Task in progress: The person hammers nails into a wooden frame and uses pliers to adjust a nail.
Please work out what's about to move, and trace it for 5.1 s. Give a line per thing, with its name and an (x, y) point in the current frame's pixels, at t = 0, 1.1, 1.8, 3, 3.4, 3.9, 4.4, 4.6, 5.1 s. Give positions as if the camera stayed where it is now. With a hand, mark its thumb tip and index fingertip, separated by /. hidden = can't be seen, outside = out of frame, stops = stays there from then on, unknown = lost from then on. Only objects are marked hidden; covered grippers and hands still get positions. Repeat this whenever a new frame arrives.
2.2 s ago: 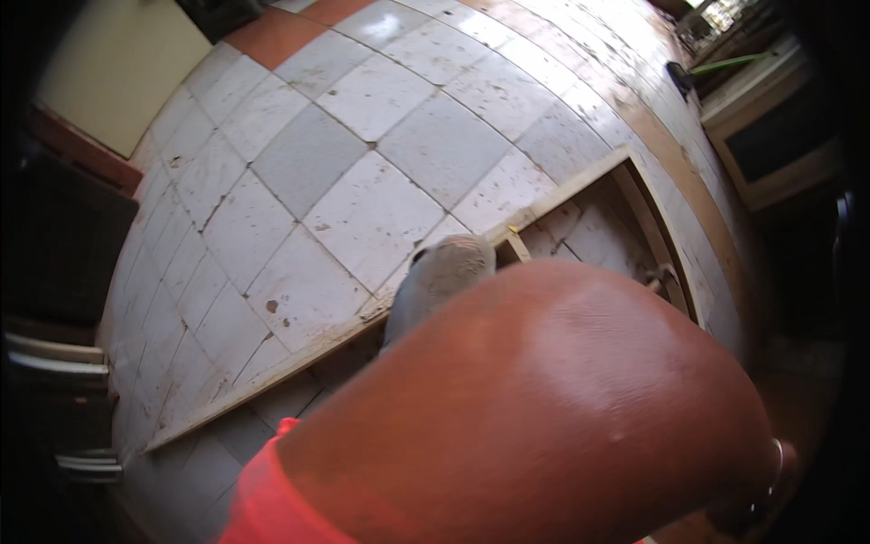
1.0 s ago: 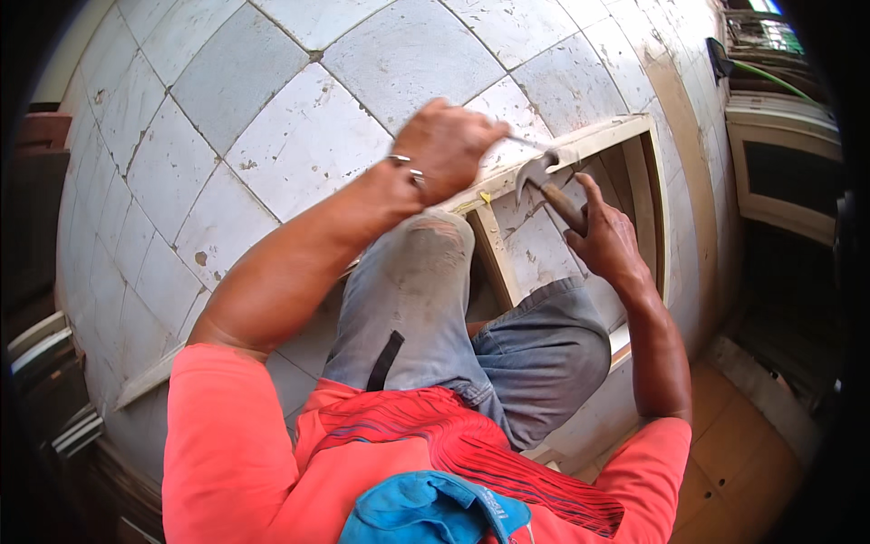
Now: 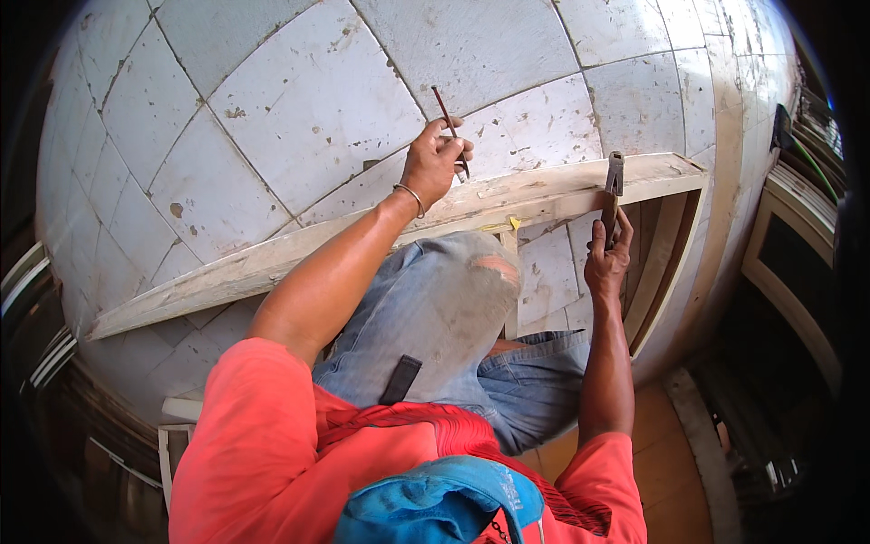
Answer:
claw hammer with wooden handle: (613, 194) (611, 200) (610, 179) (592, 37) (632, 44) (555, 130) (560, 87) stops
thin nail-like metal chisel: (451, 131) (489, 140) (496, 141) (507, 143) (513, 144) (506, 168) (508, 145) (508, 145) (528, 216)
left hand: (459, 140)/(460, 126) (495, 144)/(500, 135) (499, 144)/(506, 133) (506, 148)/(513, 139) (507, 150)/(515, 138) (503, 160)/(504, 147) (411, 211)/(393, 196) stops
right hand: (600, 223)/(615, 209) (597, 223)/(612, 211) (595, 205)/(607, 196) (593, 55)/(586, 25) (582, 42)/(579, 9) (574, 140)/(558, 109) (555, 111)/(567, 88) (504, 73)/(501, 89) (585, 219)/(554, 243)

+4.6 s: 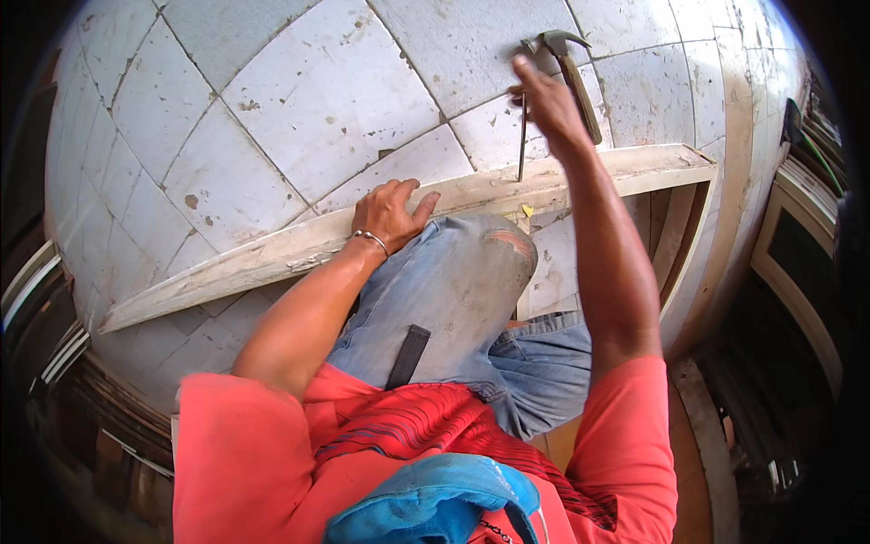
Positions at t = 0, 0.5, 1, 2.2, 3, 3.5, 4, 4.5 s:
claw hammer with wooden handle: (574, 82) (574, 82) (574, 82) (577, 80) (659, 211) (644, 200) (642, 197) (669, 181)
thin nail-like metal chisel: (523, 136) (543, 207) (599, 253) (483, 136) (434, 130) (475, 139) (489, 140) (489, 137)
left hand: (435, 198)/(417, 188) (436, 197)/(416, 187) (507, 164)/(517, 161) (492, 148)/(496, 134) (451, 140)/(446, 127) (483, 151)/(486, 130) (493, 153)/(497, 137) (494, 151)/(497, 134)
right hand: (522, 67)/(519, 82) (598, 212)/(568, 233) (677, 266)/(648, 275) (577, 111)/(591, 99) (644, 206)/(635, 219) (623, 200)/(619, 214) (624, 196)/(620, 211) (646, 186)/(650, 182)

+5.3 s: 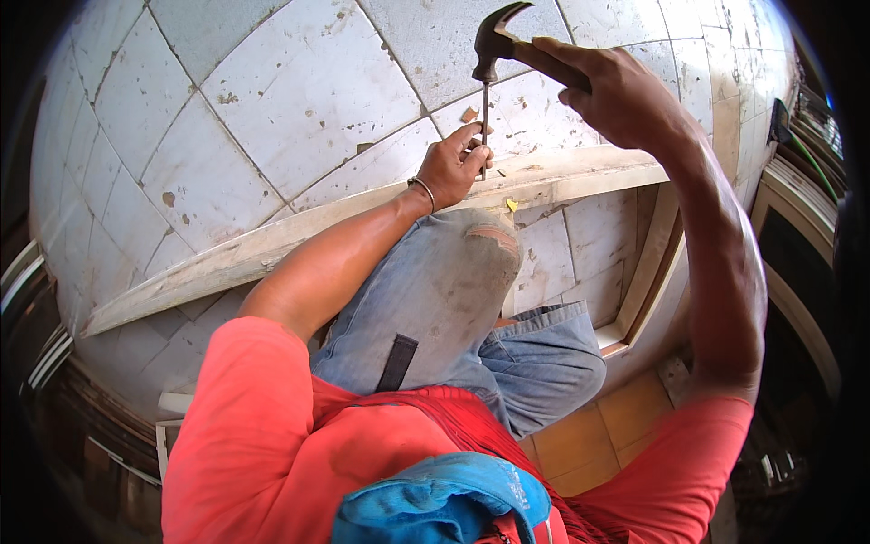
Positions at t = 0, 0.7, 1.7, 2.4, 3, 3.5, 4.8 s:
claw hammer with wooden handle: (546, 63) (555, 42) (524, 80) (517, 95) (517, 95) (542, 75) (613, 59)
thin nail-like metal chisel: (485, 129) (484, 130) (482, 131) (524, 204) (479, 110) (480, 132) (497, 137)
left hand: (490, 149)/(494, 132) (488, 148)/(490, 136) (488, 154)/(490, 135) (427, 181)/(410, 171) (485, 137)/(490, 123) (482, 149)/(488, 137) (495, 151)/(495, 151)
right hand: (578, 68)/(557, 27) (579, 58)/(558, 19) (510, 83)/(525, 65) (579, 193)/(567, 222) (540, 85)/(542, 79) (542, 101)/(556, 96) (610, 80)/(612, 38)

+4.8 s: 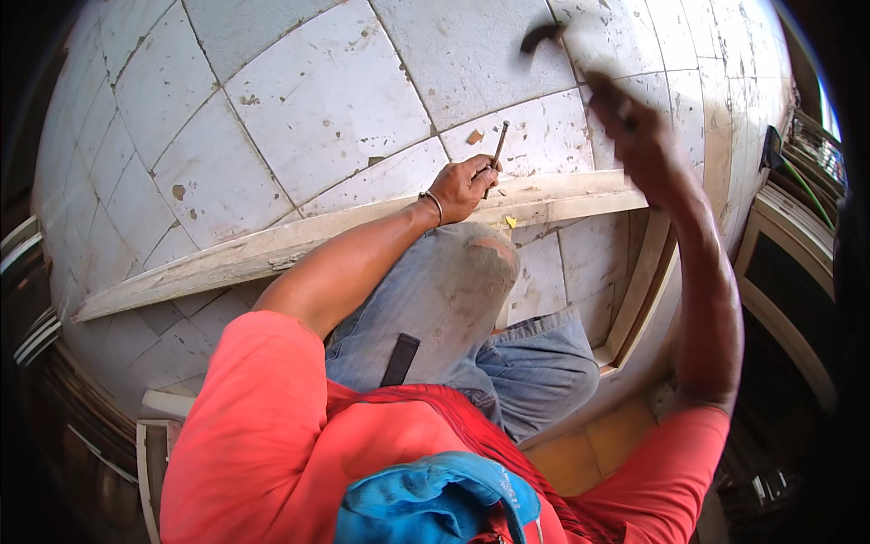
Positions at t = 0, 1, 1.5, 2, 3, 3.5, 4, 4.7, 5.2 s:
claw hammer with wooden handle: (601, 84) (531, 108) (531, 108) (531, 108) (531, 108) (531, 108) (531, 108) (531, 108) (539, 105)
thin nail-like metal chisel: (496, 158) (494, 163) (500, 190) (505, 217) hidden hidden (510, 202) (466, 120) (463, 143)
left hand: (494, 170)/(494, 171) (414, 206)/(391, 196) (414, 206)/(391, 195) (414, 207)/(391, 197) (409, 216)/(393, 208) (410, 216)/(393, 206) (484, 183)/(482, 174) (467, 133)/(474, 115) (472, 155)/(476, 143)
right hand: (596, 102)/(600, 65) (485, 83)/(468, 112) (522, 164)/(518, 197) (540, 232)/(533, 260) (419, 280)/(424, 280) (449, 290)/(455, 279) (521, 210)/(512, 217) (524, 92)/(526, 86) (540, 125)/(554, 120)

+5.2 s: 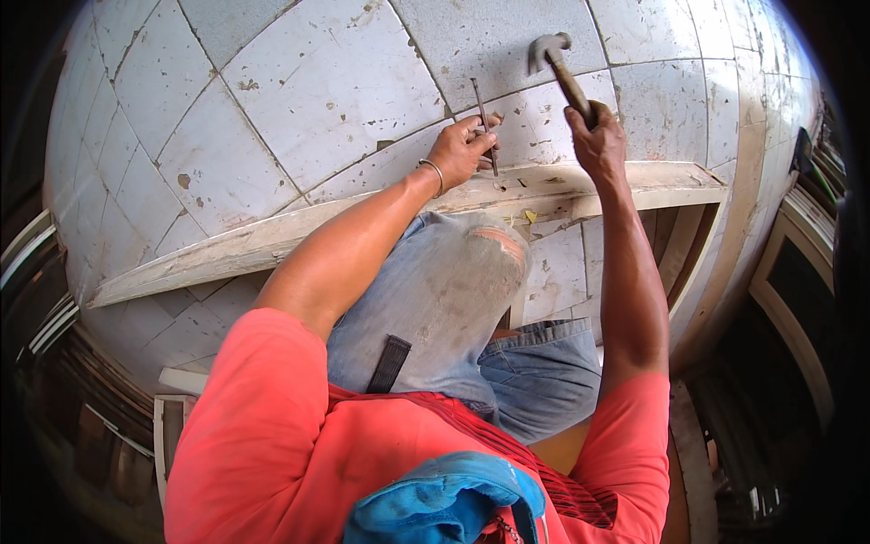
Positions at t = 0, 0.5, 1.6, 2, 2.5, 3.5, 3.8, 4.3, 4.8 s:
claw hammer with wooden handle: (571, 88) (615, 100) (574, 41) (543, 80) (588, 22) (628, 148) stops
thin nail-like metal chisel: (485, 126) (497, 132) (504, 133) (503, 136) (507, 132) (503, 157) (503, 157) (467, 88) (502, 138)
left hand: (495, 139)/(500, 126) (504, 142)/(509, 132) (508, 145)/(513, 132) (508, 148)/(509, 129) (508, 139)/(508, 137) (557, 122)/(573, 98) (545, 114)/(564, 92) (491, 80)/(494, 83) (511, 129)/(510, 128)
right hand: (571, 111)/(587, 106) (609, 126)/(611, 140) (576, 38)/(575, 13) (567, 79)/(554, 48) (596, 32)/(596, 22) (611, 177)/(622, 173) (617, 173)/(623, 172) stops

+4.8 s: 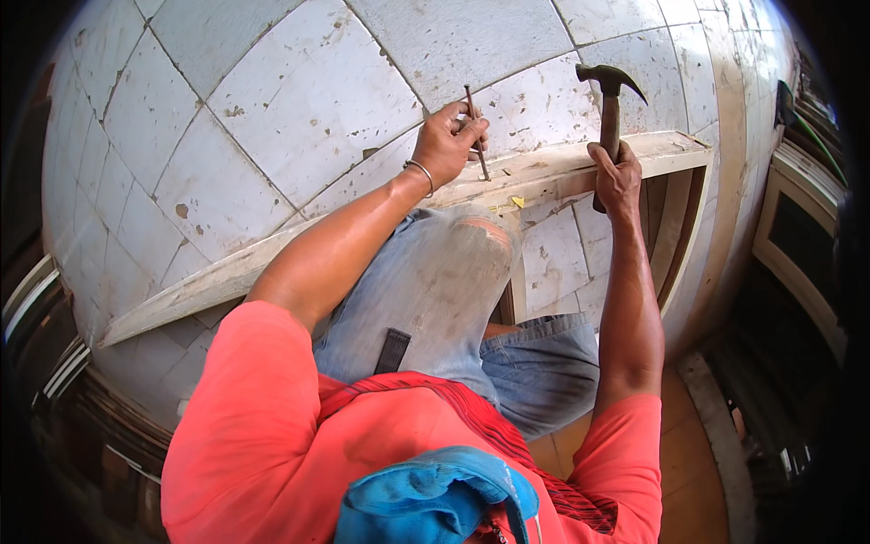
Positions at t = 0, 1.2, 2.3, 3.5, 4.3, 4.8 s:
claw hammer with wooden handle: (609, 125) (581, 58) (511, 72) stops
thin nail-like metal chisel: (477, 132) (496, 136) (500, 154) (543, 233) (399, 56) (529, 78)
left hand: (485, 122)/(484, 121) (504, 133)/(507, 128) (398, 203)/(376, 194) (397, 206)/(377, 200) (404, 209)/(383, 200) (403, 211)/(382, 203)
right hand: (593, 147)/(601, 149) (596, 78)/(594, 39) (511, 95)/(515, 126) (585, 236)/(566, 264) (420, 72)/(414, 56) (513, 101)/(536, 86)

